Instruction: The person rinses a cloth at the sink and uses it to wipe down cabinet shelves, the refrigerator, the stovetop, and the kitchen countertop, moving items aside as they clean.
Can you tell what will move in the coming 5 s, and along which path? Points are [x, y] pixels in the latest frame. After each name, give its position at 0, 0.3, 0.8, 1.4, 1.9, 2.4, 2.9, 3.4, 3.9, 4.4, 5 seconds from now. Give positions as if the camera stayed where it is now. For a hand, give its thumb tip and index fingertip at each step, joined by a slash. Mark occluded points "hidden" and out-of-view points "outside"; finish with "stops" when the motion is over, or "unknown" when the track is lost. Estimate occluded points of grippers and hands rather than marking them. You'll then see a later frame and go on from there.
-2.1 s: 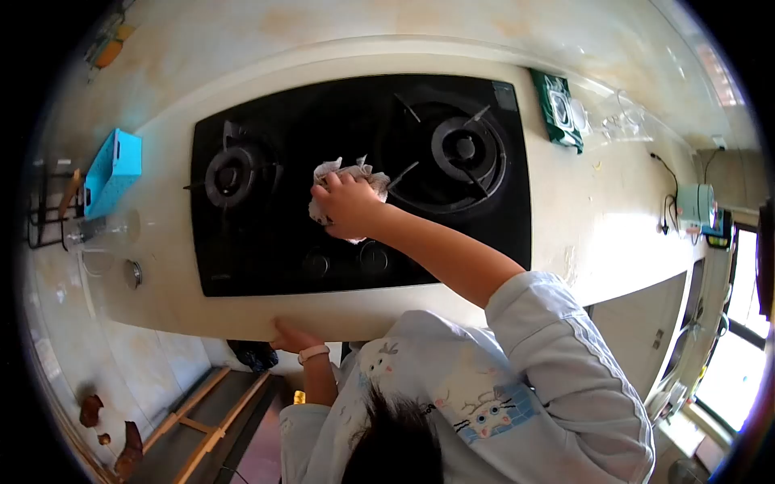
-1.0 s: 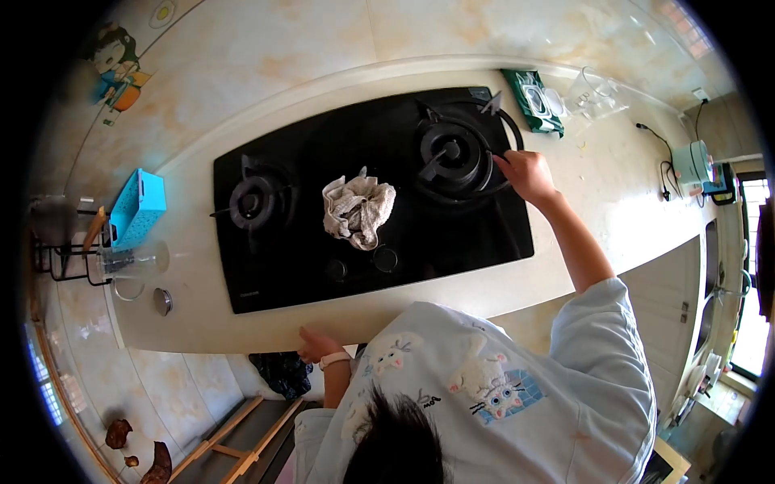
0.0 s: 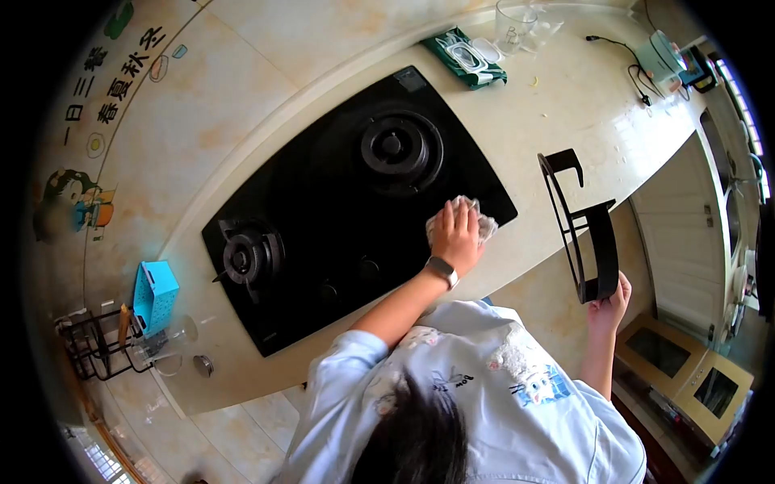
grey-white cleaning cloth: [464, 223] [459, 176] [340, 187] [417, 94] [477, 183] [469, 176] [428, 248] [427, 249] [337, 316] [250, 319] [261, 339]
black burner grate: [579, 226] [594, 217] [550, 195] [560, 223] [571, 206] [516, 206] [397, 137] [390, 144] stops
left hand: [471, 237]/[465, 207] [475, 192]/[468, 165] [347, 185]/[332, 176] [422, 103]/[417, 85] [485, 190]/[478, 169] [479, 184]/[477, 166] [445, 261]/[443, 237] [448, 266]/[442, 239] [345, 320]/[326, 316] [261, 317]/[246, 322] [277, 342]/[258, 340]
right hand: [615, 272]/[606, 270] [627, 273]/[618, 269] [593, 237]/[585, 237] [591, 272]/[583, 284] [602, 256]/[594, 267] [564, 249]/[562, 274] [422, 150]/[441, 162] [413, 174]/[429, 181] [464, 214]/[469, 212] [464, 275]/[465, 272] [270, 272]/[278, 279]

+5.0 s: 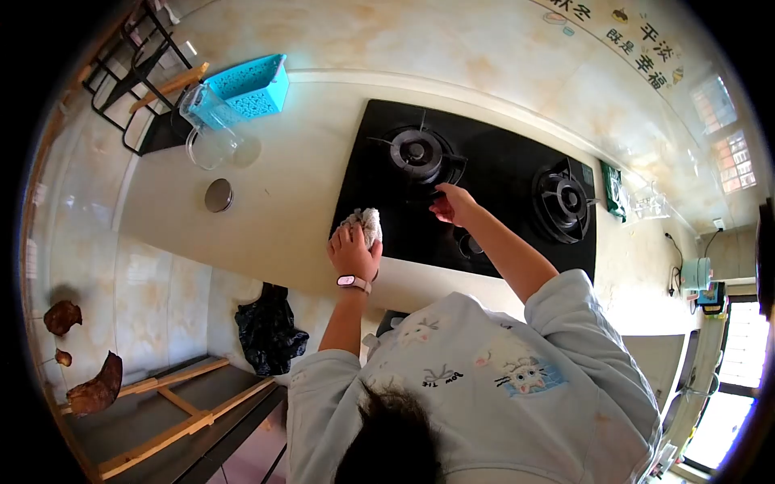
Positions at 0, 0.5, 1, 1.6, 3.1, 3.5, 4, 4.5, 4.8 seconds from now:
grey-white cleaning cloth: [362, 226] [363, 219] [366, 161] [374, 131] [465, 129] [452, 207] [457, 213] [450, 268] [449, 268]
black burner grate: [419, 160] [420, 153] [521, 159] [594, 259] [619, 288] [604, 282] [602, 281] [454, 160] [417, 155]
left hand: [378, 242]/[362, 224] [374, 231]/[357, 216] [376, 178]/[365, 163] [376, 138]/[370, 122] [473, 132]/[466, 125] [448, 219]/[451, 201] [460, 228]/[464, 208] [459, 284]/[459, 265] [457, 276]/[456, 265]
right hand: [435, 186]/[435, 197] [451, 168]/[448, 173] [558, 211]/[550, 216] [595, 332]/[585, 329] [614, 364]/[604, 357] [603, 355]/[595, 347] [603, 346]/[596, 342] [502, 200]/[498, 205] [453, 184]/[451, 191]

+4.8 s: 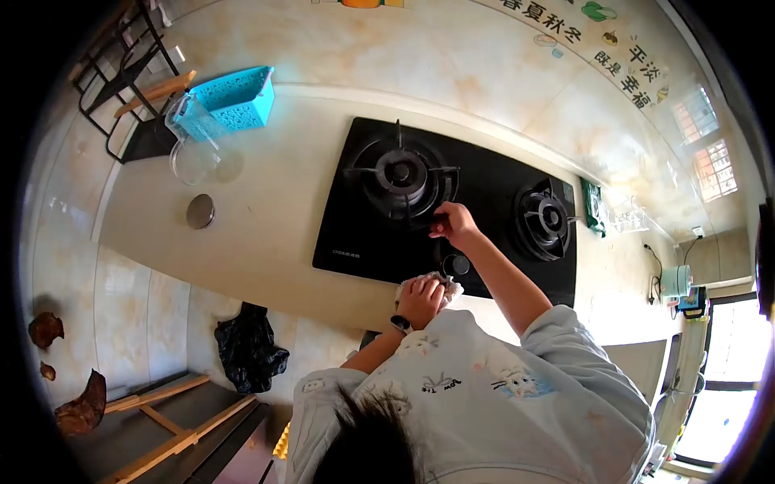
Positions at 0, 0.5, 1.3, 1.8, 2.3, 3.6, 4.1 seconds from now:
grey-white cleaning cloth: [434, 289] [436, 287] [438, 287] [438, 277] [473, 238] [444, 264] [475, 243]
left hand: [442, 297]/[441, 287] [441, 296]/[440, 286] [447, 303]/[444, 284] [441, 293]/[437, 274] [472, 239]/[470, 225] [442, 271]/[439, 257] [484, 259]/[490, 256]
right hand: [439, 206]/[436, 213] [433, 204]/[428, 213] [429, 206]/[426, 226] [462, 197]/[455, 225] [557, 331]/[546, 336] [567, 335]/[562, 337] [567, 326]/[560, 329]

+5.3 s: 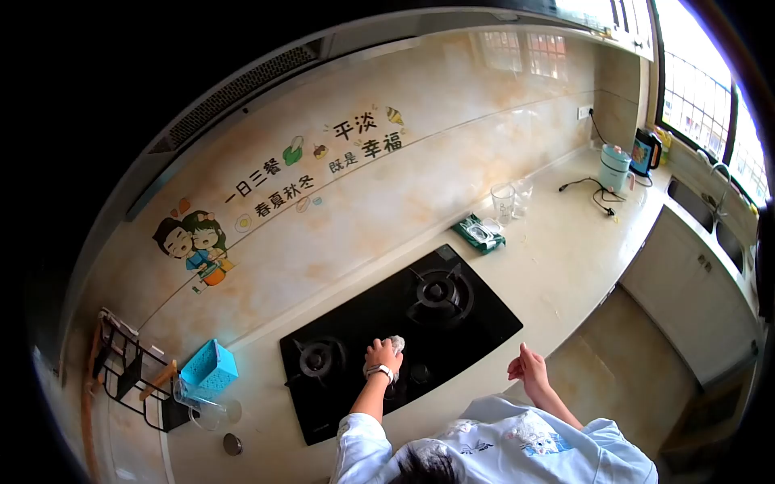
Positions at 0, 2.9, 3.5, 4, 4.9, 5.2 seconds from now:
grey-white cleaning cloth: [391, 347] hidden [528, 331] [549, 309] [582, 267] [569, 236]
left hand: [400, 353]/[390, 343] outside [529, 410]/[529, 405] [534, 350]/[521, 338] [576, 302]/[549, 294] [578, 306]/[554, 306]
right hand: [526, 343]/[519, 364] [520, 237]/[517, 210] [524, 349]/[521, 329] [543, 330]/[543, 311] [581, 285]/[573, 275] [567, 254]/[561, 246]

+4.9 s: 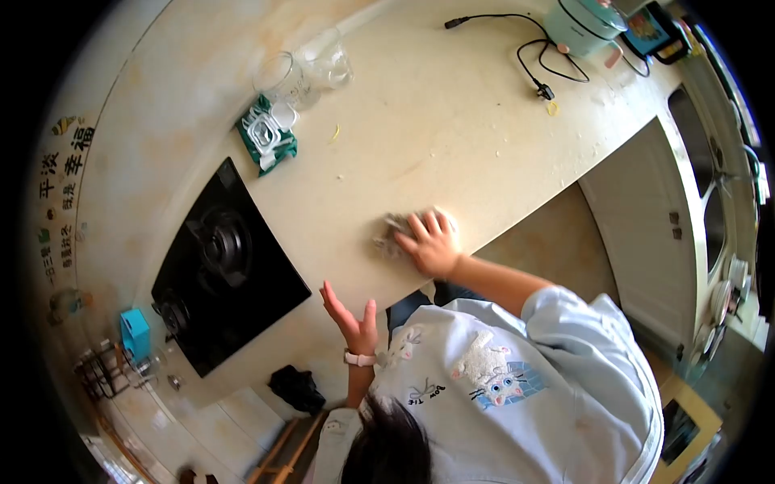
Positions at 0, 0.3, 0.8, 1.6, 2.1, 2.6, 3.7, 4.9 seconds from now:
grey-white cleaning cloth: [406, 234] [408, 148] [390, 142] [346, 264] [318, 244] [253, 133] [391, 145] [391, 145]
green pack of wet wipes: [266, 134] [266, 134] [266, 134] [266, 134] [267, 197] [554, 238] [555, 218] [550, 261]
left hand: [371, 304]/[325, 287] [372, 313]/[331, 305] [336, 352]/[300, 351] [336, 251]/[323, 241] [315, 216]/[288, 204] [254, 122]/[228, 130] [519, 241]/[496, 219] [479, 245]/[511, 238]
right hand: [412, 245]/[399, 227] [405, 173]/[396, 155] [392, 159]/[385, 137] [292, 165]/[308, 159] [315, 174]/[310, 173] [581, 282]/[572, 265] [555, 268]/[558, 255] [558, 273]/[562, 257]

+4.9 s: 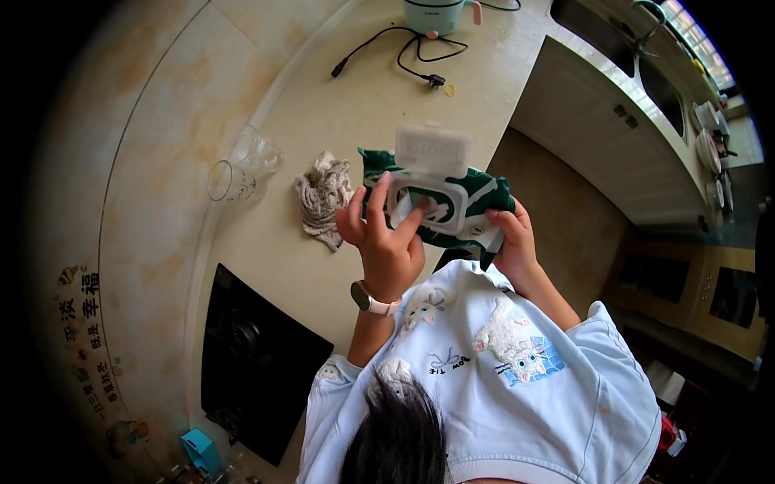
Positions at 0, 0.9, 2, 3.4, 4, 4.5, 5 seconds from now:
grey-white cleaning cloth: [325, 198] [325, 198] [325, 198] [277, 238] [265, 201] [244, 193] [248, 179]
green pack of wet wipes: [434, 203] [340, 257] [234, 256] stops
clear measuring cup: [232, 183] [232, 183] [232, 183] [232, 183] [232, 183] [229, 162] [228, 141]
clear glass cup: [259, 154] [259, 154] [259, 154] [259, 154] [259, 154] [269, 133] [275, 143]
left hand: [408, 230]/[427, 210] [334, 256]/[300, 247] [219, 259]/[212, 260] [304, 236]/[282, 242] [300, 207]/[279, 201] [256, 191]/[237, 197] [290, 185]/[280, 176]
right hand: [489, 214]/[484, 200] [398, 234]/[388, 214] [452, 223]/[449, 200] [236, 183]/[202, 152] [236, 182]/[211, 164] [239, 157]/[228, 144] [235, 142]/[239, 131]

